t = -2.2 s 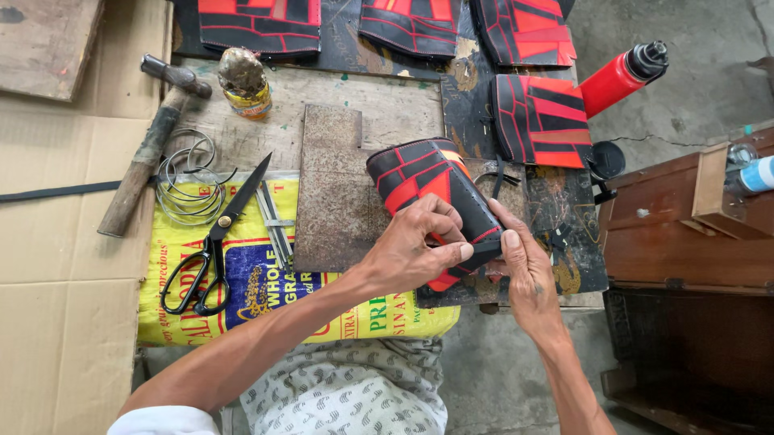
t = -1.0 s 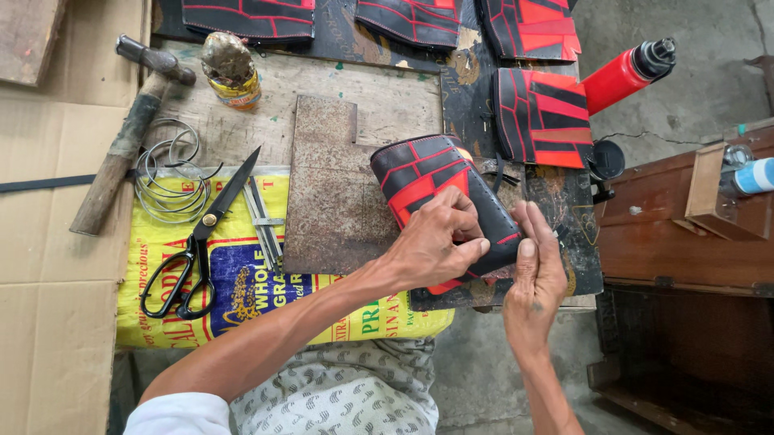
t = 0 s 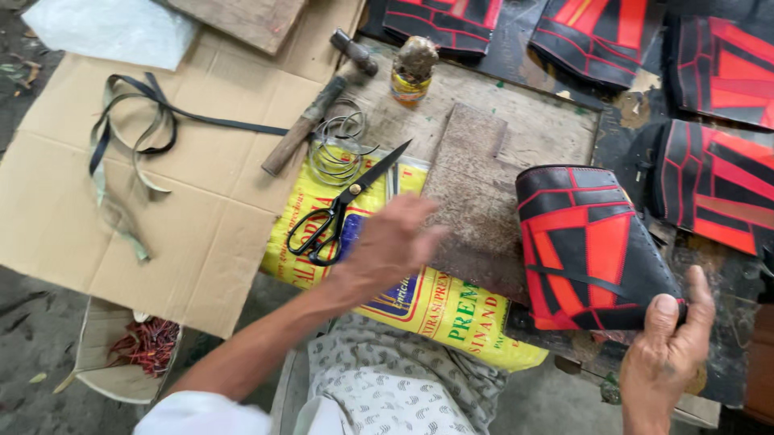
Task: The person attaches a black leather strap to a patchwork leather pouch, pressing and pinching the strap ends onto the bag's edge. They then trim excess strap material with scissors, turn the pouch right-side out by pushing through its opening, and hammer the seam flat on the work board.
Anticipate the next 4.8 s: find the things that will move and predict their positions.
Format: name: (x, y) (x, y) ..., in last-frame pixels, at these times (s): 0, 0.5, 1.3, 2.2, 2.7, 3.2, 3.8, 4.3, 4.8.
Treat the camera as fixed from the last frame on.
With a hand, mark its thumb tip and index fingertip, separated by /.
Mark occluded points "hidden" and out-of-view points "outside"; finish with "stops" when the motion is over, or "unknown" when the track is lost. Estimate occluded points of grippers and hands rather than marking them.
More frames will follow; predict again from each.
red and black patchwork leather pouch: (588, 250) (613, 235) (613, 232) (613, 230) (607, 229) (604, 228) (614, 225) (606, 219) (617, 211)
large black scissors: (346, 198) (379, 196) (491, 337) (532, 343) (536, 350) (534, 350) (355, 232) (353, 209) (355, 184)
short black leather strip: (574, 278) (598, 261) (584, 259) (585, 255) (582, 256) (580, 254) (594, 255) (584, 253) (597, 266)
left hand: (438, 235)/(432, 209) (359, 241)/(356, 230) (461, 410)/(469, 352) (504, 412)/(510, 361) (504, 418)/(513, 389) (503, 420)/(515, 394) (344, 299)/(339, 279) (346, 265)/(337, 243) (616, 268)/(628, 253)
right hand: (663, 293)/(690, 272) (693, 286)/(726, 264) (713, 326)/(712, 266) (703, 328)/(710, 262) (694, 325)/(706, 266) (687, 317)/(701, 257) (707, 297)/(710, 261) (688, 282)/(702, 247) (693, 274)/(703, 242)

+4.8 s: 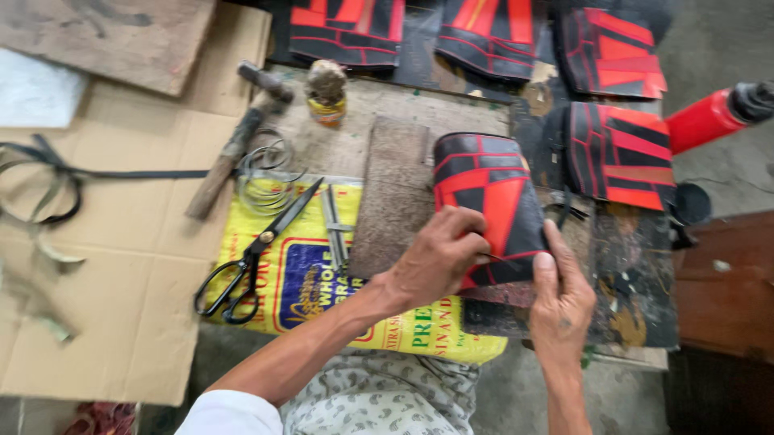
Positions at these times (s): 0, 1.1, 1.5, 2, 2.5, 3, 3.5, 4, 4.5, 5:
red and black patchwork leather pouch: (490, 205) (521, 153) (461, 165) (450, 157) (396, 118) stops
short black leather strip: (493, 256) (254, 187) stops
long black leather strap: (109, 174) (109, 174) (109, 174) (109, 174) (118, 99) (114, 105) (42, 35) (144, 100) (116, 90) (32, 94)
left hand: (484, 261)/(487, 246) (350, 193)/(349, 179) (352, 185)/(363, 149) (282, 153)/(278, 126) (75, 81)/(100, 94) (105, 97)/(112, 82) (51, 33)/(68, 34) (114, 58)/(115, 42) (98, 32)/(94, 22) (117, 60)/(99, 32)
right hand: (543, 255)/(549, 224) (528, 128)/(532, 74) (523, 121)/(538, 100) (467, 202)/(516, 163) (343, 133)/(350, 90) (178, 144)/(135, 131) (145, 72)/(132, 57) (170, 70)/(167, 70) (169, 64)/(167, 60) (173, 53)/(161, 56)

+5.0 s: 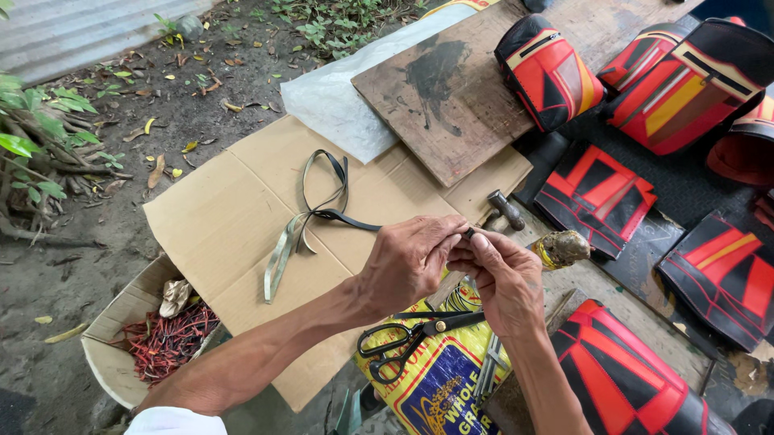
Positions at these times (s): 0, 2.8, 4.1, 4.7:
red and black patchwork leather pouch: (623, 377) (623, 377) outside outside
long black leather strap: (375, 228) outside outside outside
left hand: (453, 241)/(460, 219) (695, 363)/(712, 342) outside outside
right hand: (482, 240)/(467, 233) outside outside outside

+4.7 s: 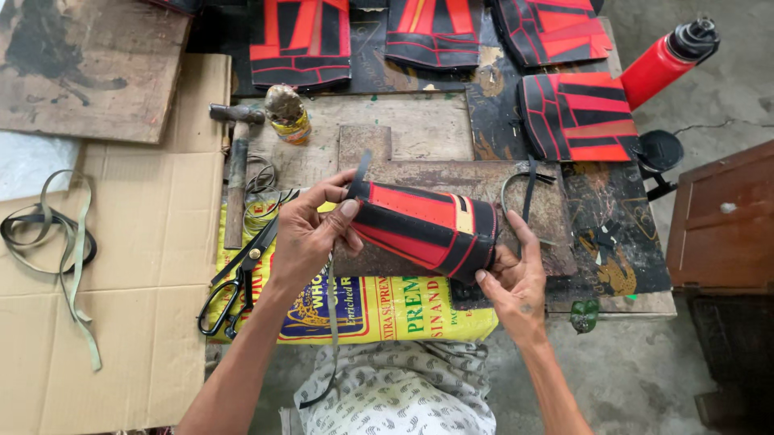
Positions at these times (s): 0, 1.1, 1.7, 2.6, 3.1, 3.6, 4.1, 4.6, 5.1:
red and black patchwork leather pouch: (421, 230) (430, 244) (414, 248) (413, 249) (409, 247) (409, 248) (408, 252) (404, 248) (399, 244)
long black leather strap: (331, 284) (422, 275) (407, 279) (388, 313) (385, 311) (385, 313) (383, 316) (416, 271) (413, 268)
left hand: (350, 206)/(354, 207) (453, 266)/(455, 270) (457, 276)/(453, 279) (458, 274)/(454, 275) (458, 278)/(453, 276) (458, 276)/(452, 277) (458, 278)/(451, 280) (417, 268)/(407, 269) (408, 266)/(403, 261)
right hand: (480, 271)/(514, 214) (485, 265)/(491, 245) (487, 267)/(478, 247) (476, 288)/(475, 254) (473, 283)/(473, 253) (480, 286)/(476, 254) (473, 284)/(474, 256) (465, 277)/(464, 250) (459, 271)/(462, 248)

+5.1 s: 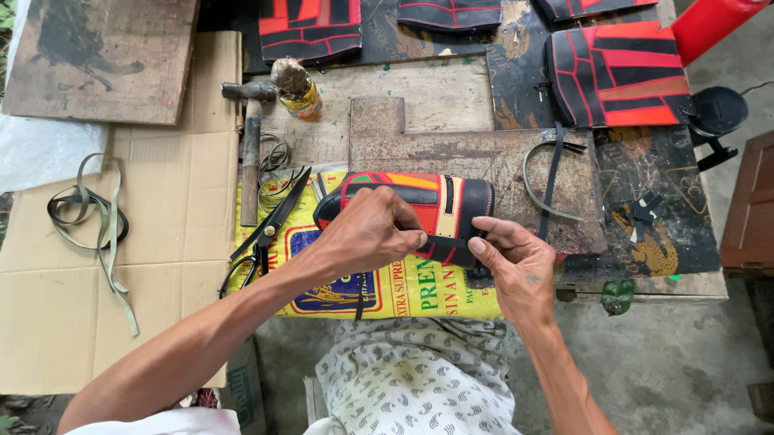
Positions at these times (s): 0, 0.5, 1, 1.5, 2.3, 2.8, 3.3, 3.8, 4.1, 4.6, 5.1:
red and black patchwork leather pouch: (409, 215) (410, 212) (407, 202) (413, 193) (435, 169) (447, 153) (447, 156) (447, 154) (447, 153) (448, 158) (436, 151)
long black leather strap: (426, 240) (429, 237) (429, 228) (359, 208) (385, 169) (397, 166) (395, 173) (397, 165) (398, 164) (394, 164) (376, 156)
left hand: (419, 238)/(414, 234) (420, 233)/(418, 232) (416, 225)/(415, 224) (347, 202)/(340, 197) (370, 162)/(357, 164) (386, 158)/(375, 161) (386, 161)/(373, 163) (388, 158)/(373, 157) (387, 157)/(374, 156) (385, 154)/(373, 155) (362, 146)/(354, 150)
right hand: (475, 244)/(479, 220) (472, 239)/(478, 216) (459, 231)/(474, 210) (462, 217)/(478, 196) (482, 183)/(495, 163) (484, 193)/(477, 165) (473, 215)/(464, 179) (452, 202)/(467, 164) (444, 202)/(458, 163) (404, 195)/(411, 153) (403, 185)/(402, 148)

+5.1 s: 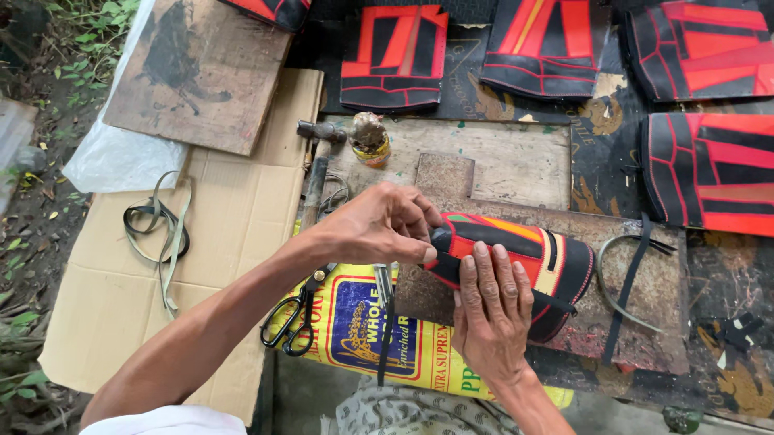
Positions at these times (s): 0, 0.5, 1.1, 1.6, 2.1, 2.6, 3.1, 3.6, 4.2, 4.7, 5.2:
red and black patchwork leather pouch: (510, 272) (500, 269) (498, 267) (489, 261) (477, 266) (437, 320) (477, 375) (452, 395) (451, 386) (434, 372) (434, 375)
long black leather strap: (440, 261) (425, 254) (423, 251) (417, 246) (370, 278) (348, 325) (480, 395) outside (469, 427) (463, 425) (430, 405)
left hand: (429, 257)/(418, 254) (408, 250)/(400, 248) (403, 249)/(401, 246) (396, 242)/(402, 239) (397, 245)/(398, 241) (447, 302)/(445, 299) (451, 404)/(449, 386) outside/(444, 427) (442, 419)/(449, 414) (449, 415)/(450, 413) (399, 399)/(392, 390)

